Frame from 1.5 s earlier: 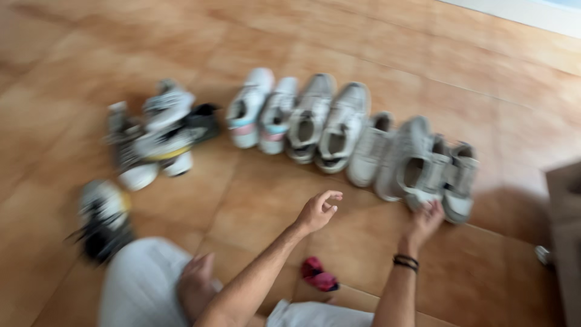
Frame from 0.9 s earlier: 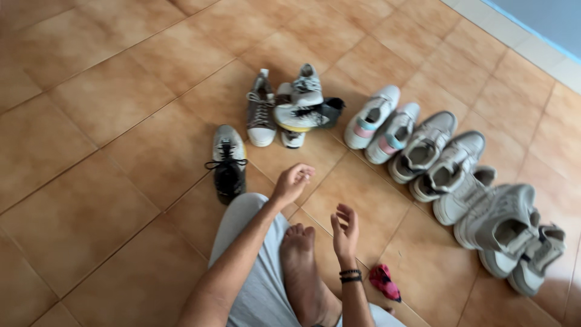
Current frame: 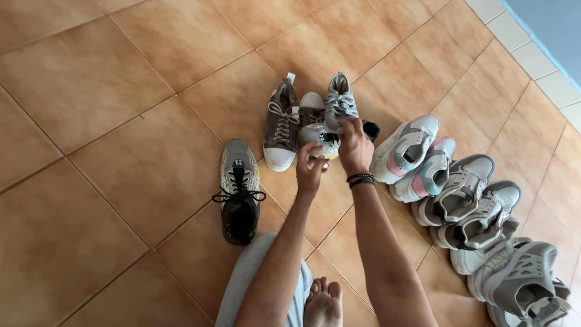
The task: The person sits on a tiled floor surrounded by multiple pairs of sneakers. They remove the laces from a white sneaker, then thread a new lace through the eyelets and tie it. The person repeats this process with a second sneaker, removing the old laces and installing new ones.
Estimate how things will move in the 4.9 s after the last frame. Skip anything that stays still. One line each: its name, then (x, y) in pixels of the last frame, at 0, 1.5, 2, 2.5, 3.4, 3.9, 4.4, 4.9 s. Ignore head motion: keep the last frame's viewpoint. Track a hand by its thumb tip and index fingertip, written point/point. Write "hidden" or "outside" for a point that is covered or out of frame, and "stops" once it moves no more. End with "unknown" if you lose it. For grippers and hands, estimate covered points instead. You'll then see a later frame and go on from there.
light grey sneaker with heel loop: (340, 104) (381, 277) (373, 280) (366, 293) (370, 301) (390, 311) stops
grey shoelace: (340, 104) (340, 104) (340, 104) (340, 104) (340, 104) (340, 104) (371, 309) (372, 309)
left hand: (322, 159)/(315, 144) (363, 254)/(369, 247) (379, 261)/(375, 257) (370, 282)/(370, 281) (388, 298)/(376, 287) (391, 283)/(392, 276) (383, 319)/(377, 314) (386, 321)/(385, 312)
right hand: (344, 132)/(342, 120) (392, 274)/(396, 260) (387, 277)/(386, 272) (372, 312)/(374, 298) (384, 307)/(380, 294) outside/(411, 325) outside/(401, 326) outside/(399, 325)

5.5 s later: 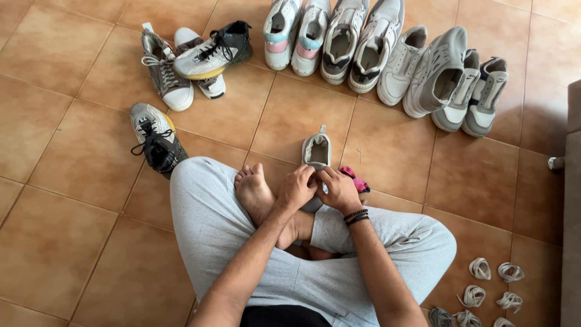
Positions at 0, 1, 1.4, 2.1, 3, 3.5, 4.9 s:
left hand: (315, 179)/(312, 175) (316, 179)/(310, 177) (314, 176)/(310, 174) (316, 178)/(309, 177) (314, 175)/(308, 175) (314, 176)/(309, 175) (292, 169)/(293, 162)
right hand: (318, 186)/(318, 177) (318, 184)/(320, 178) (320, 178)/(322, 175) (318, 181)/(321, 176) (322, 179)/(324, 175) (321, 178)/(323, 174) (329, 184)/(333, 170)

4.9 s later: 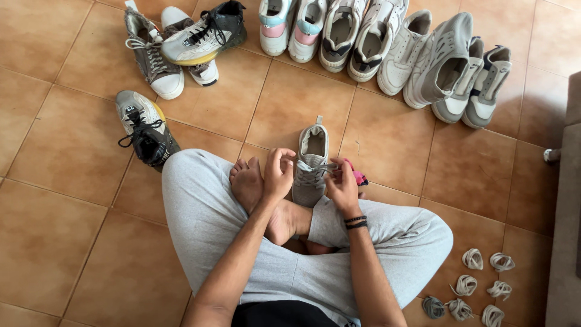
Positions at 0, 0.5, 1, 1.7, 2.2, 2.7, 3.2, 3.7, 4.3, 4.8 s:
grey shoelace: (316, 170) (316, 168) (316, 168) (311, 169) (277, 164) (316, 173) stops
left hand: (290, 162)/(291, 154) (301, 169)/(303, 161) (300, 160)/(298, 160) (247, 142)/(243, 143) (341, 229)/(344, 224) (306, 172)/(305, 167) (305, 167)/(304, 164) (307, 168)/(305, 165) (256, 134)/(256, 136) (293, 141)/(289, 129)
right hand: (328, 178)/(332, 163) (323, 175)/(330, 164) (344, 171)/(347, 170) (384, 168)/(385, 169) (301, 173)/(298, 163) (322, 173)/(323, 166) (323, 173)/(323, 168) (320, 177)/(321, 169) (342, 191)/(348, 187) (351, 177)/(359, 161)

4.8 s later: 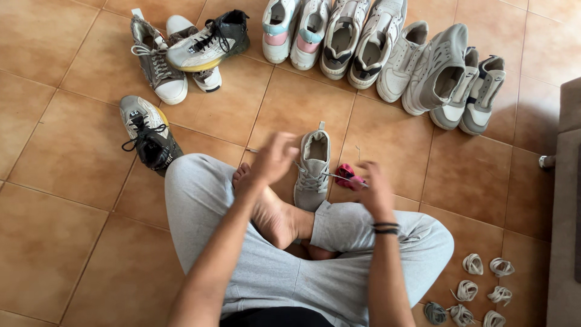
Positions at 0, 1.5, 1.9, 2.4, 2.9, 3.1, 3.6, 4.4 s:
left hand: (295, 147)/(291, 136) (311, 167)/(309, 166) (312, 179)/(306, 176) (311, 183)/(307, 181) (314, 179)/(309, 176) (314, 183)/(309, 178) (313, 185)/(313, 183) (316, 185)/(313, 186)
right hand: (351, 182)/(359, 166) (327, 185)/(328, 178) (319, 192)/(321, 186) (320, 180)/(317, 181) (317, 181)/(316, 184) (315, 183)/(315, 185) (323, 179)/(318, 180) (320, 180)/(316, 186)

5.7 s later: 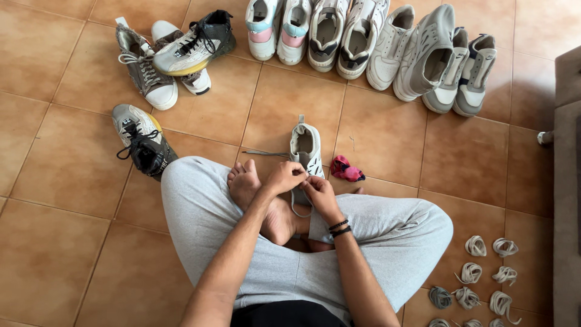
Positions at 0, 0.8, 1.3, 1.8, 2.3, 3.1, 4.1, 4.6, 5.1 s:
grey shoelace: (304, 181) (308, 172) (301, 164) (261, 152) (266, 150) (266, 150) (308, 165) stops
left hand: (307, 174)/(305, 174) (303, 172)/(299, 170) (294, 155)/(289, 158) (214, 119)/(213, 119) (314, 148)/(315, 138) (322, 152)/(315, 158) (301, 163)/(300, 161) (307, 167)/(304, 166) (311, 167)/(304, 169)
right hand: (303, 182)/(302, 187) (315, 170)/(316, 164) (315, 171)/(312, 163) (303, 158)/(306, 145) (316, 163)/(319, 159) (323, 179)/(326, 173) (318, 166)/(323, 160) (315, 167)/(319, 165) (315, 178)/(317, 174)

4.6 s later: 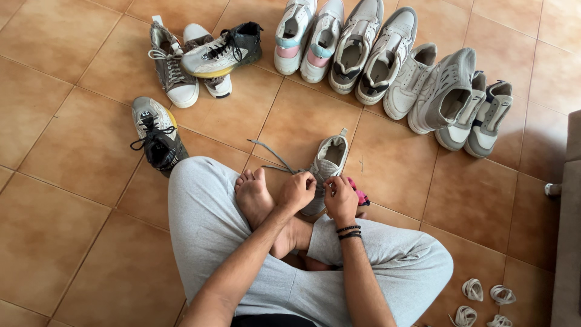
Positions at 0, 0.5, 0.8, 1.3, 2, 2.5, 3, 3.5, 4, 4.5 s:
grey shoelace: (318, 183) (317, 185) (316, 187) (316, 190) (321, 193) (317, 196) (318, 196) (319, 205) (318, 206) (348, 200)
left hand: (315, 182)/(313, 181) (319, 183)/(312, 183) (318, 186)/(312, 187) (325, 197)/(316, 200) (320, 192)/(316, 193) (319, 187)/(315, 194) (323, 212)/(319, 213) (319, 194)/(314, 195) (315, 201)/(312, 201) (306, 177)/(307, 174)
right hand: (324, 184)/(328, 183) (322, 194)/(325, 191) (320, 198)/(324, 193) (322, 193)/(323, 194) (327, 193)/(323, 196) (318, 203)/(318, 204) (322, 196)/(320, 199) (317, 216)/(319, 219) (317, 218)/(319, 219) (430, 208)/(423, 209)

